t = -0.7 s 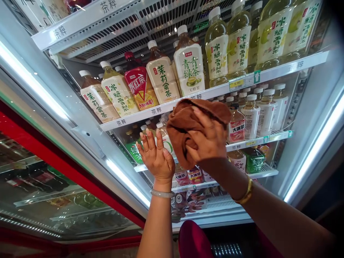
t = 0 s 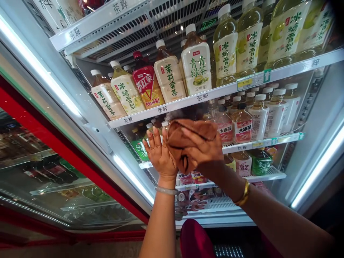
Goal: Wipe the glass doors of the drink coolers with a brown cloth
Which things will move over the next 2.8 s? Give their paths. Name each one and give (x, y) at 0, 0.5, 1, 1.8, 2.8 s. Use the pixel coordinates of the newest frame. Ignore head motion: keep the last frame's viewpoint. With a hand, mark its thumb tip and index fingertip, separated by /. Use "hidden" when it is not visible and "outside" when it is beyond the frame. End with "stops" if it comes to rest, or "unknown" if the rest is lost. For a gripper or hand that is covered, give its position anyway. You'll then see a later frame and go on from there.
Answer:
brown cloth: (190, 142) (192, 137) (205, 136) (199, 164) (194, 153)
right hand: (189, 150)/(184, 148) (187, 146)/(183, 144) (200, 146)/(195, 145) (201, 168)/(194, 168) (194, 157)/(187, 159)

